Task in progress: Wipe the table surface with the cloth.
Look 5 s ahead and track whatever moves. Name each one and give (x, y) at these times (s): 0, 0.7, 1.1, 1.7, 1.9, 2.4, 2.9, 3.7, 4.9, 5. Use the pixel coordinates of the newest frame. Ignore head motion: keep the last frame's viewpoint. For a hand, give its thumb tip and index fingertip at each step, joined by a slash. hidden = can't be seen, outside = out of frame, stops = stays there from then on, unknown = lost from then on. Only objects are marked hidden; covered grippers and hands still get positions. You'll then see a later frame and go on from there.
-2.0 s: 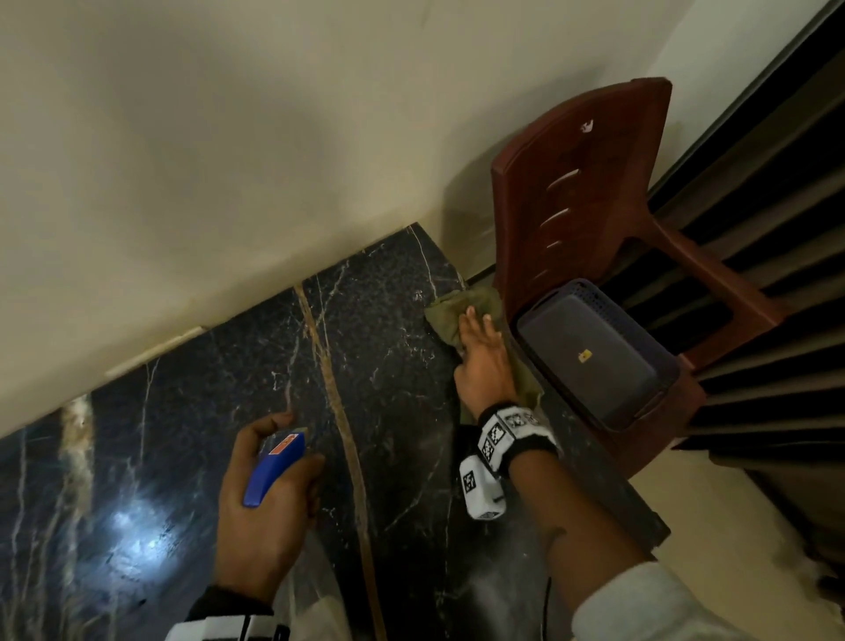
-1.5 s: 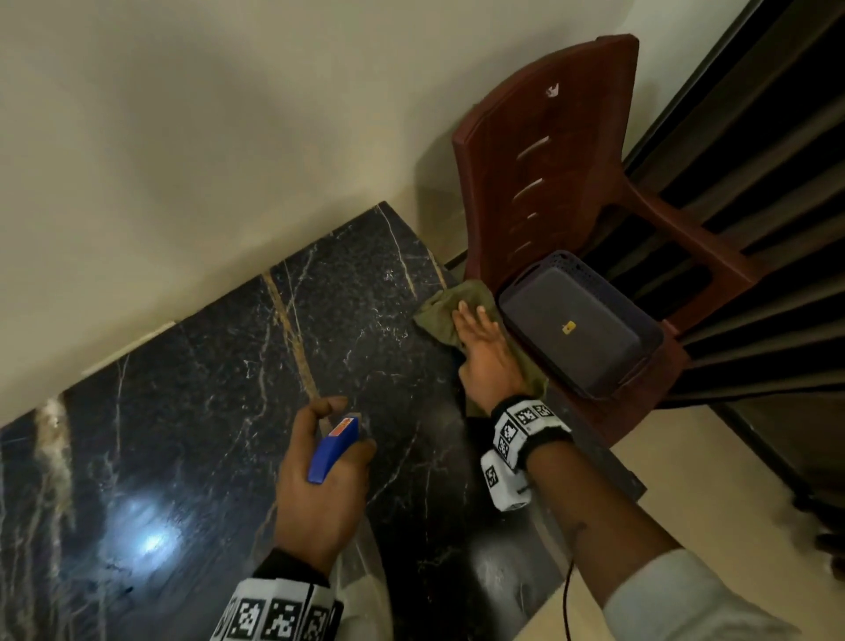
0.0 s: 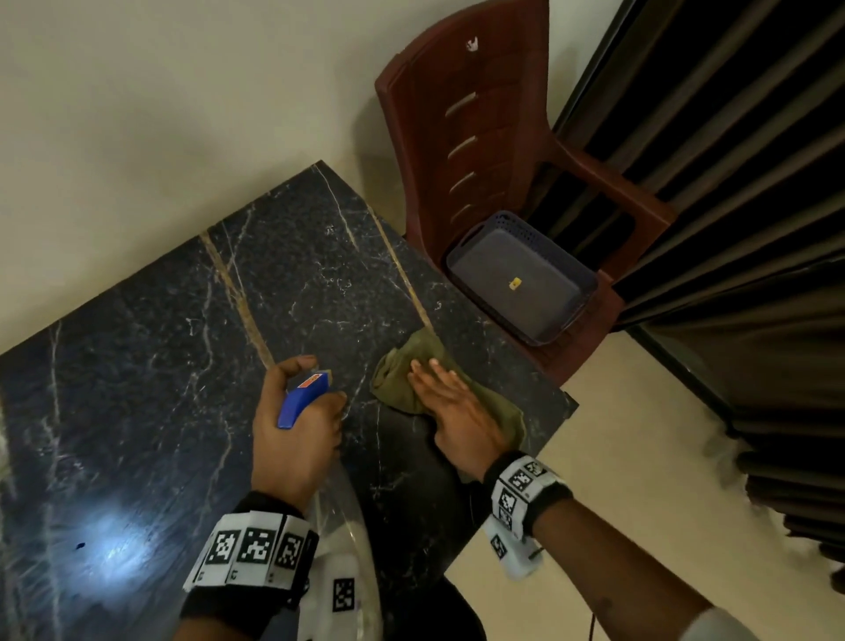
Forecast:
olive green cloth: (433, 383) (466, 393) (488, 395) (509, 435) (498, 459) (494, 444) (548, 389) (413, 269) (357, 208) (338, 191)
spray bottle with blue nozzle: (302, 400) (330, 429) (321, 467) (333, 523) (357, 518) (407, 453) (348, 410) (281, 406) (216, 362) (206, 371)
left hand: (331, 398)/(321, 365) (357, 423)/(342, 388) (352, 458)/(335, 423) (362, 515)/(348, 476) (391, 515)/(372, 471) (438, 452)/(416, 408) (378, 397)/(356, 355) (312, 379)/(272, 335) (270, 341)/(206, 299) (254, 358)/(204, 306)
right hand: (443, 419)/(407, 370) (478, 426)/(446, 380) (491, 430)/(470, 378) (506, 470)/(491, 412) (497, 487)/(472, 438) (493, 490)/(473, 431) (544, 416)/(533, 363) (419, 277)/(410, 249) (361, 215)/(354, 193) (341, 194)/(333, 175)

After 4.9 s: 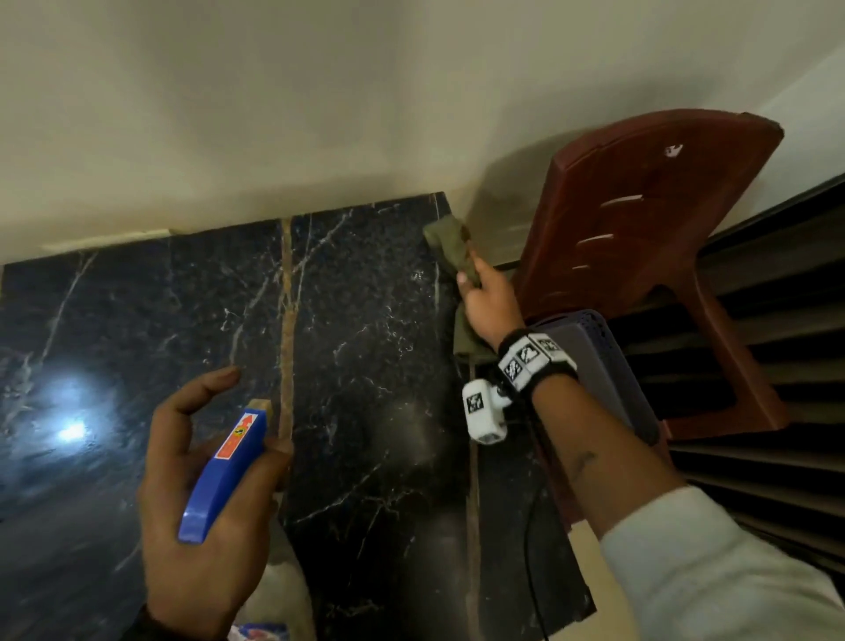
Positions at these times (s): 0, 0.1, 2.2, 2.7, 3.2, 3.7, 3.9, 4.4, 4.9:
olive green cloth: (458, 267) (448, 237) (353, 203) (355, 203) (367, 205) (203, 234) (291, 214) outside (236, 227)
spray bottle with blue nozzle: (224, 473) (209, 465) hidden hidden (105, 448) outside outside outside outside
left hand: (302, 451)/(252, 383) (274, 448)/(245, 382) unknown
right hand: (460, 279)/(463, 248) (450, 244)/(450, 217) (373, 218)/(354, 203) (379, 210)/(366, 207) (387, 212)/(374, 203) (226, 259)/(196, 220) (302, 224)/(296, 208) outside (242, 238)/(246, 222)

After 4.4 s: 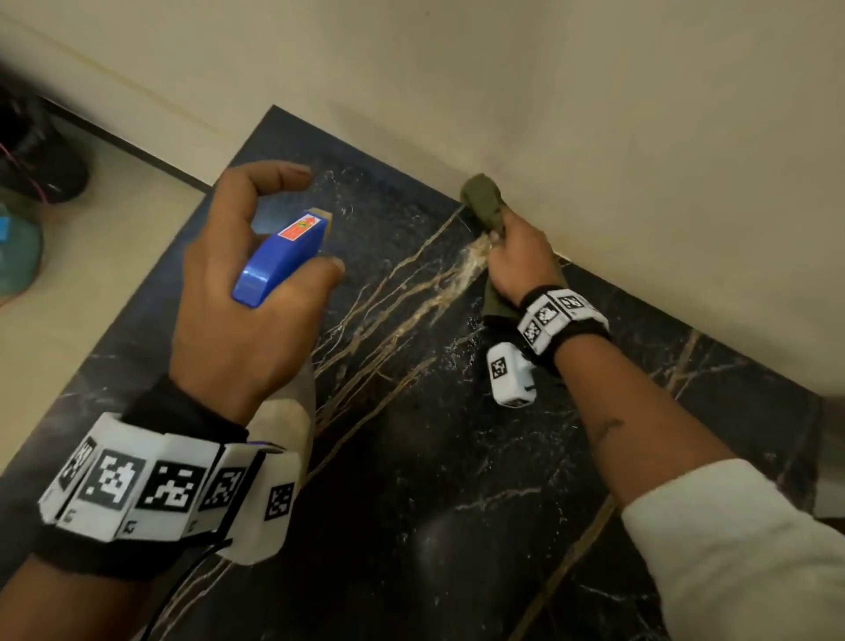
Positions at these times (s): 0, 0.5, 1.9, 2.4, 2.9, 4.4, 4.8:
olive green cloth: (490, 222) (666, 317) (256, 108) (299, 122) (272, 117) (143, 266) (91, 372)
spray bottle with blue nozzle: (281, 258) (232, 268) hidden (111, 258) outside outside outside
left hand: (329, 255)/(307, 184) (292, 262)/(256, 185) unknown
right hand: (501, 238)/(490, 217) (674, 331)/(672, 316) (267, 113)/(263, 114) (307, 132)/(303, 129) (292, 129)/(273, 114) (165, 274)/(124, 270) (100, 412)/(36, 383)

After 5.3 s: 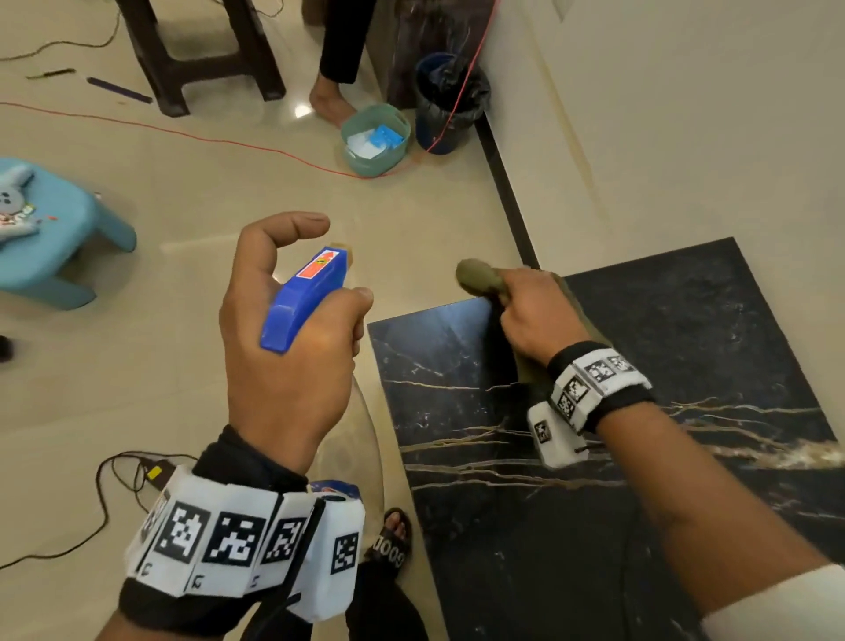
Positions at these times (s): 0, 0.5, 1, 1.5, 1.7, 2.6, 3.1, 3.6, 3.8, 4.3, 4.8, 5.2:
olive green cloth: (508, 293) (465, 295) (396, 311) (428, 412) (405, 306) (450, 447) (488, 507) (490, 592) outside outside outside outside
spray bottle with blue nozzle: (304, 299) (227, 327) (253, 397) (228, 367) (215, 375) (307, 441) (411, 620) outside outside outside outside outside
left hand: (358, 294)/(333, 231) (280, 319)/(255, 255) (304, 385)/(286, 320) (279, 356)/(261, 280) (270, 364)/(246, 289) (349, 443)/(350, 373) (455, 626)/(455, 552) outside outside outside outside outside
right hand: (520, 300)/(499, 291) (474, 304)/(449, 291) (412, 346)/(356, 316) (424, 474)/(395, 458) (375, 357)/(366, 347) (408, 501)/(393, 478) (436, 573)/(433, 564) outside/(422, 619) outside outside outside outside

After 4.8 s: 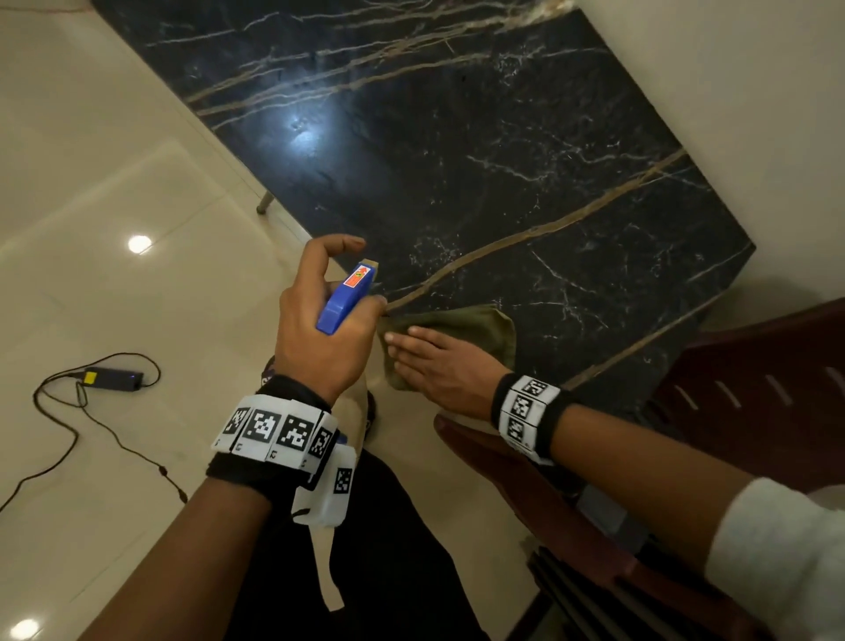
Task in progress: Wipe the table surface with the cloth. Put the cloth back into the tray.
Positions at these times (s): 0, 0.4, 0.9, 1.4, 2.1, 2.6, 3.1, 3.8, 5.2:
olive green cloth: (449, 337) (498, 386) (517, 400) (544, 438) (604, 532) (654, 506) outside outside (653, 499)
spray bottle with blue nozzle: (346, 297) (365, 308) (466, 356) (503, 371) (547, 396) (691, 362) outside outside (707, 426)
left hand: (375, 291)/(361, 248) (394, 304)/(381, 259) (488, 360)/(491, 317) (526, 381)/(531, 330) (565, 412)/(587, 365) (708, 394)/(764, 342) outside outside (713, 452)/(726, 396)
right hand: (424, 385)/(396, 356) (470, 432)/(457, 413) (480, 442)/(454, 411) (517, 477)/(495, 451) (565, 555)/(546, 534) (649, 546)/(656, 482) outside outside (658, 505)/(632, 475)

